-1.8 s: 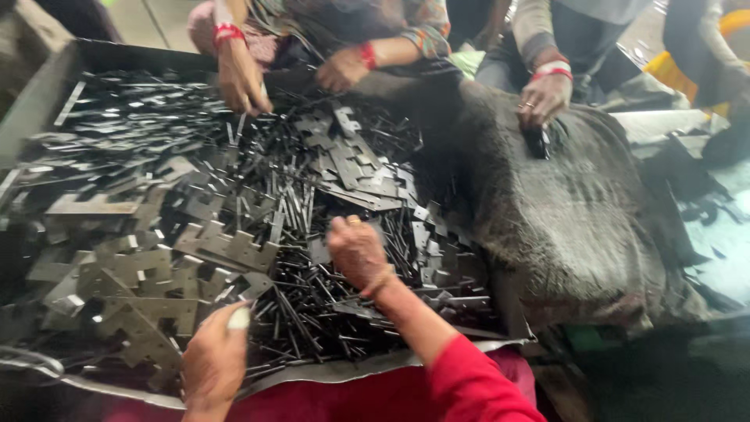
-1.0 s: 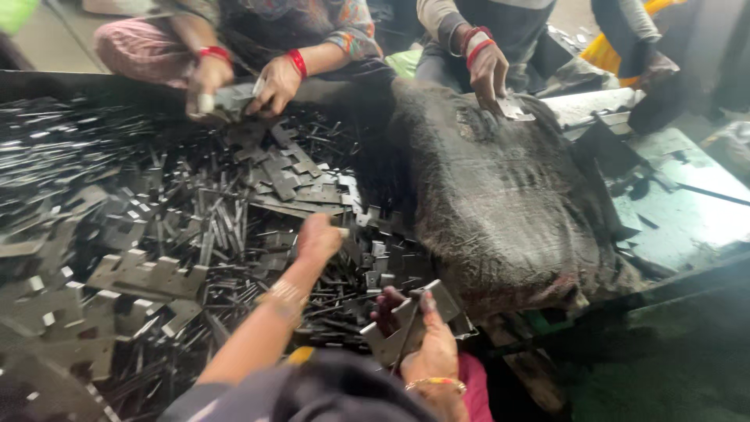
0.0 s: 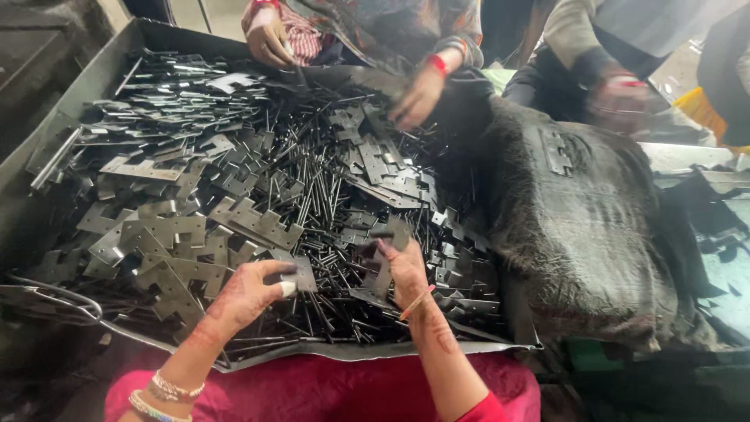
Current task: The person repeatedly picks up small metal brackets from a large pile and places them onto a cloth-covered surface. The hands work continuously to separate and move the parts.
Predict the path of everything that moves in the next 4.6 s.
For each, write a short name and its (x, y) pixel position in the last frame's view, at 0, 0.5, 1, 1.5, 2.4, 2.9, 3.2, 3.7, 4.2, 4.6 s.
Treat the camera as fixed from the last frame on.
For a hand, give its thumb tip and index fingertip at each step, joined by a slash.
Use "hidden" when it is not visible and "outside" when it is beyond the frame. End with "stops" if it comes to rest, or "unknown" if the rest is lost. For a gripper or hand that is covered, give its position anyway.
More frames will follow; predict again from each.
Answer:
notched metal hinge plate: (387, 258) (364, 284) (411, 259) (321, 289) (358, 288) (478, 232) (580, 225) (594, 237) stops
notched metal hinge plate: (293, 272) (282, 285) (251, 260) hidden hidden hidden hidden hidden hidden hidden
notched metal hinge plate: hidden hidden hidden (195, 289) (350, 299) (480, 229) (580, 224) (599, 235) stops
notched metal hinge plate: hidden hidden hidden hidden hidden hidden hidden (384, 248) (486, 206) (457, 298)
left hand: (291, 288)/(294, 267) (263, 299)/(277, 283) (233, 284)/(234, 267) (188, 278)/(184, 260) (346, 301)/(334, 280) (302, 240)/(294, 233) (272, 224)/(274, 213) (318, 295)/(315, 279) (359, 243)/(355, 241) (349, 237)/(347, 237)
right hand: (377, 239)/(370, 230) (382, 262)/(404, 263) (420, 238)/(415, 234) (328, 272)/(323, 263) (365, 267)/(363, 260) (493, 261)/(496, 257) (577, 235)/(632, 243) (378, 247)/(380, 245) (467, 231)/(465, 224) (446, 280)/(427, 277)

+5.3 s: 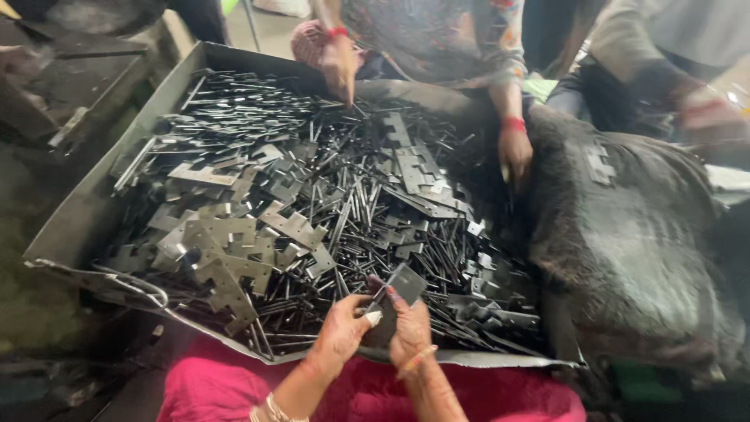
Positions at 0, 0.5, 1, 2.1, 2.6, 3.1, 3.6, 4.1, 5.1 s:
notched metal hinge plate: (396, 299) (534, 238) (647, 255) (647, 255) (647, 255) hidden hidden hidden hidden
notched metal hinge plate: hidden hidden (382, 261) (577, 283) (508, 315) (463, 319) (434, 298) (432, 295) (428, 288)
notched metal hinge plate: hidden hidden hidden hidden (389, 288) (378, 280) (363, 287) stops
notched metal hinge plate: hidden hidden hidden hidden hidden hidden hidden (252, 274) (424, 294)
left hand: (377, 314)/(376, 297) (323, 229)/(320, 222) (338, 270)/(341, 248) (475, 311)/(472, 301) (367, 296)/(359, 297) (382, 305)/(377, 297) (336, 265)/(333, 256) (224, 291)/(225, 272) (404, 308)/(394, 286)
right hand: (393, 286)/(393, 276) (547, 271)/(547, 263) (412, 267)/(389, 261) (588, 274)/(573, 262) (505, 294)/(496, 289) (456, 301)/(451, 293) (420, 286)/(410, 280) (392, 291)/(396, 288) (427, 276)/(405, 271)

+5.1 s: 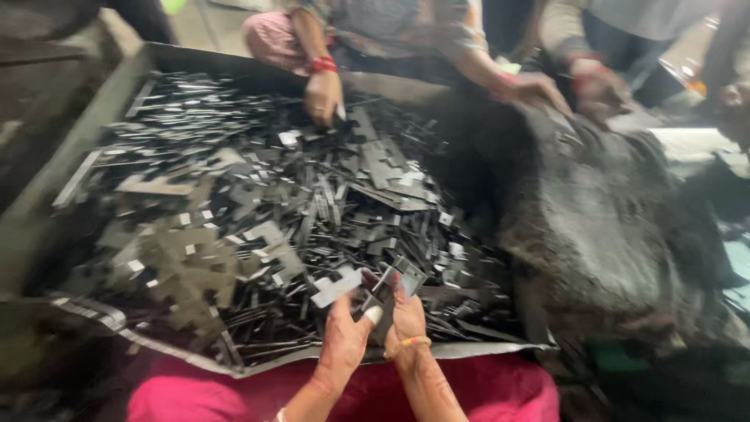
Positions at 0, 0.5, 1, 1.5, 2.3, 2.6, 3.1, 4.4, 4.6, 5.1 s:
notched metal hinge plate: (396, 287) (467, 255) (600, 244) (600, 244) (600, 244) (600, 244) hidden hidden hidden hidden
notched metal hinge plate: (336, 286) (341, 286) (384, 269) (346, 286) (415, 281) (399, 298) (392, 320) (604, 247) stops
notched metal hinge plate: (393, 293) (467, 255) (600, 244) (600, 244) (600, 244) (600, 244) hidden hidden hidden hidden
notched metal hinge plate: hidden hidden hidden hidden (313, 302) (332, 289) (405, 297) (604, 247) stops
notched metal hinge plate: hidden hidden hidden hidden hidden hidden hidden (361, 251) (386, 273) (429, 233)
left hand: (376, 308)/(366, 287) (309, 281)/(295, 275) (369, 303)/(376, 290) (326, 305)/(328, 291) (295, 291)/(299, 268) (312, 276)/(316, 259) (391, 302)/(405, 295) (333, 260)/(336, 244) (337, 302)/(330, 286) (363, 301)/(365, 297)
right hand: (398, 273)/(377, 270) (490, 276)/(484, 269) (435, 277)/(422, 289) (394, 264)/(395, 266) (419, 258)/(402, 257) (390, 281)/(386, 273) (432, 278)/(391, 277) (455, 262)/(447, 260) (388, 252)/(380, 249) (426, 239)/(423, 241)

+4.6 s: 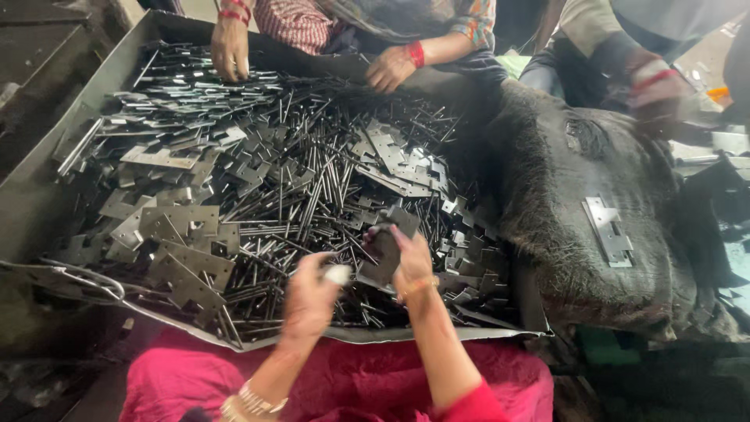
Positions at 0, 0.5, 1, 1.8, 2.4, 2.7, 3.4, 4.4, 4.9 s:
notched metal hinge plate: (389, 246) (434, 209) (388, 298) (354, 291) (599, 232) (599, 232) (599, 232) (599, 232) hidden
notched metal hinge plate: hidden (387, 281) (345, 235) (351, 289) (599, 232) (599, 232) (599, 232) (599, 232) hidden
notched metal hinge plate: hidden hidden hidden hidden (315, 226) (383, 251) (554, 229) (337, 298) (487, 247)
left hand: (340, 272)/(333, 256) (364, 273)/(366, 270) (327, 242)/(331, 232) (340, 298)/(340, 289) (291, 221)/(296, 209) (339, 246)/(329, 219) (432, 277)/(422, 275) (334, 301)/(337, 291) (213, 257)/(199, 252)
right hand: (392, 226)/(383, 223) (430, 215)/(427, 217) (393, 260)/(377, 259) (368, 307)/(366, 292) (540, 210)/(576, 201) (379, 264)/(379, 266) (575, 218)/(539, 214) (362, 304)/(361, 280) (478, 270)/(482, 268)

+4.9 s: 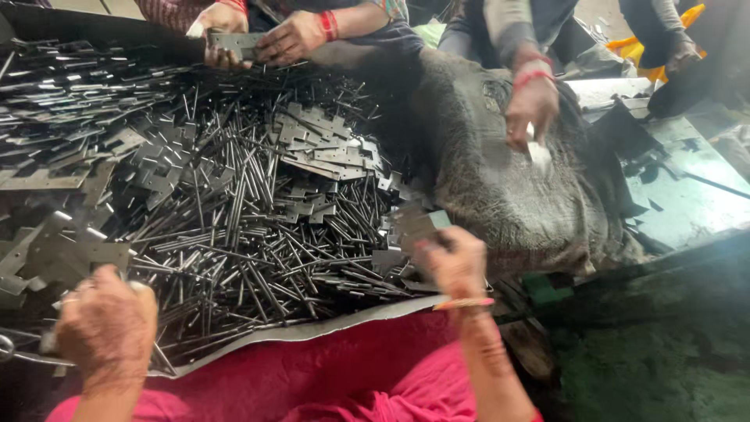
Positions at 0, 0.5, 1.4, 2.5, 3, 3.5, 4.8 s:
notched metal hinge plate: (422, 229) (517, 189) (517, 189) hidden hidden hidden hidden
notched metal hinge plate: hidden (324, 263) (443, 225) (284, 283) (388, 212) (535, 197) (535, 197)
notched metal hinge plate: (100, 336) (100, 336) (100, 336) (100, 336) (120, 329) (306, 267) (384, 249)
left hand: (136, 283)/(116, 280) (308, 255)/(312, 242) (326, 278)/(326, 272) (288, 297)/(287, 284) (136, 272)/(72, 256) (297, 261)/(280, 234) (250, 284)/(244, 266)
right hand: (426, 249)/(430, 246) (379, 255)/(380, 251) (466, 199)/(440, 197) (309, 255)/(318, 238) (416, 235)/(414, 230) (362, 239)/(358, 237) (399, 222)/(383, 221)

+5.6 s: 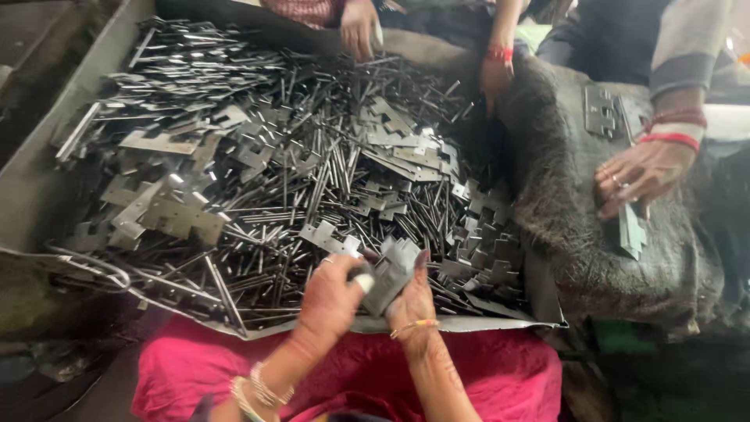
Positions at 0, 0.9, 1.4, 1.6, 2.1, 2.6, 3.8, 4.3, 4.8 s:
notched metal hinge plate: (393, 275) (627, 195) (638, 222) (638, 222) (638, 222) (638, 222) hidden hidden hidden
notched metal hinge plate: (390, 275) (627, 195) (638, 222) (638, 222) (638, 222) (638, 222) hidden hidden hidden
notched metal hinge plate: (330, 239) (330, 239) (330, 239) (331, 241) (332, 244) (358, 243) (334, 295) (541, 211) (644, 226)
notched metal hinge plate: (185, 218) (175, 200) (198, 206) (324, 265) (335, 275) (422, 284) (335, 300) (541, 211) (644, 226)
notched metal hinge plate: hidden hidden hidden (192, 221) (192, 221) (192, 221) (192, 221) (182, 208) (319, 249)
left hand: (363, 277)/(357, 262) (212, 218)/(204, 215) (239, 217)/(232, 205) (309, 256)/(319, 233) (316, 230)/(321, 219) (331, 235)/(328, 217) (326, 296)/(332, 279) (217, 213)/(213, 215) (267, 258)/(268, 229)
right hand: (418, 252)/(376, 251) (618, 205)/(653, 201) (378, 255)/(385, 214) (334, 282)/(325, 265) (357, 274)/(355, 269) (420, 259)/(413, 253) (357, 268)/(370, 243) (554, 228)/(565, 229) (400, 261)/(372, 267)

